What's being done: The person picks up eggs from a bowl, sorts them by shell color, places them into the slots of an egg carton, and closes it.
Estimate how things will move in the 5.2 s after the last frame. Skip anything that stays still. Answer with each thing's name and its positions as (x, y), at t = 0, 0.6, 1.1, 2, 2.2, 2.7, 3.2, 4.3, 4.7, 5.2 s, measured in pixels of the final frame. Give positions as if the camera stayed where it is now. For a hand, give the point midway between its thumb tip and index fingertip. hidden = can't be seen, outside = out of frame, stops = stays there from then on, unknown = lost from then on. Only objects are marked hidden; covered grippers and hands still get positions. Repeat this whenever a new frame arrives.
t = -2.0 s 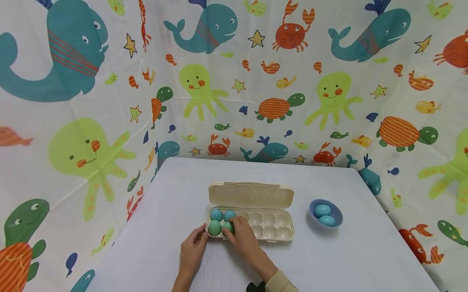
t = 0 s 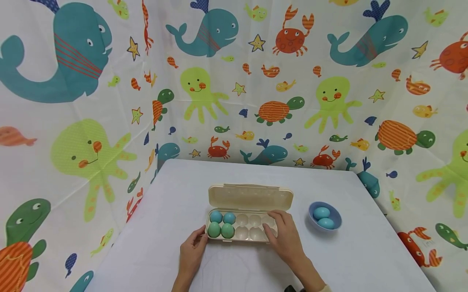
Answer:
blue egg: (326, 223) (326, 223) hidden hidden hidden hidden hidden (326, 212) (322, 209) (311, 210)
right hand: (263, 220) (293, 216) (309, 214) (319, 217) (320, 217) (320, 216) (321, 216) (323, 211) (320, 206) (307, 206)

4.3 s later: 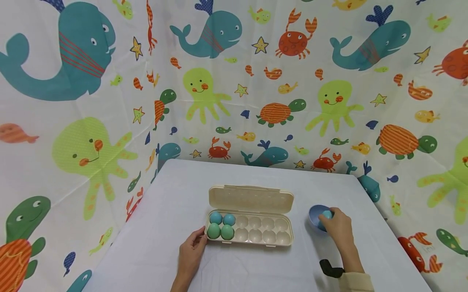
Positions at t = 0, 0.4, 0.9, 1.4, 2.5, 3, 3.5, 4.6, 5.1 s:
blue egg: (327, 215) (322, 212) (311, 212) (294, 212) (253, 216) (245, 218) stops
right hand: (324, 213) (320, 208) (308, 209) (290, 210) (246, 216) (239, 218) (237, 221) (237, 220) (243, 217)

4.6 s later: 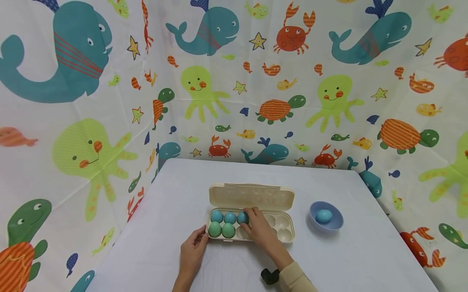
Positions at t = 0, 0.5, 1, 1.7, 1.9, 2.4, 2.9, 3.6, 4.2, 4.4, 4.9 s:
blue egg: (323, 216) (323, 216) (323, 216) (323, 216) (323, 216) (322, 217) (322, 217) (320, 216) (322, 206) (318, 205) (297, 207)
right hand: (238, 218) (244, 215) (254, 213) (291, 211) (298, 209) (316, 212) (319, 218) (318, 216) (319, 205) (315, 202) (293, 206)

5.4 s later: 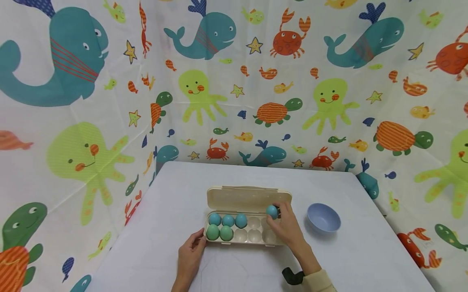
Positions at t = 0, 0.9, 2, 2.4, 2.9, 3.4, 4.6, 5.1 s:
blue egg: (272, 212) (254, 220) stops
left hand: (200, 234) (200, 234) (200, 234) (200, 234) (200, 234) (200, 235) (192, 207) (208, 185)
right hand: (267, 212) (250, 220) (250, 220) (250, 213) (260, 194) (272, 183) (272, 192) (273, 195)

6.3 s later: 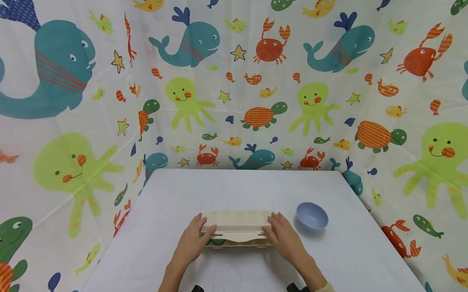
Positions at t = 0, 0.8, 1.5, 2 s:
left hand: (207, 223) (212, 240) stops
right hand: (262, 224) (261, 237) stops

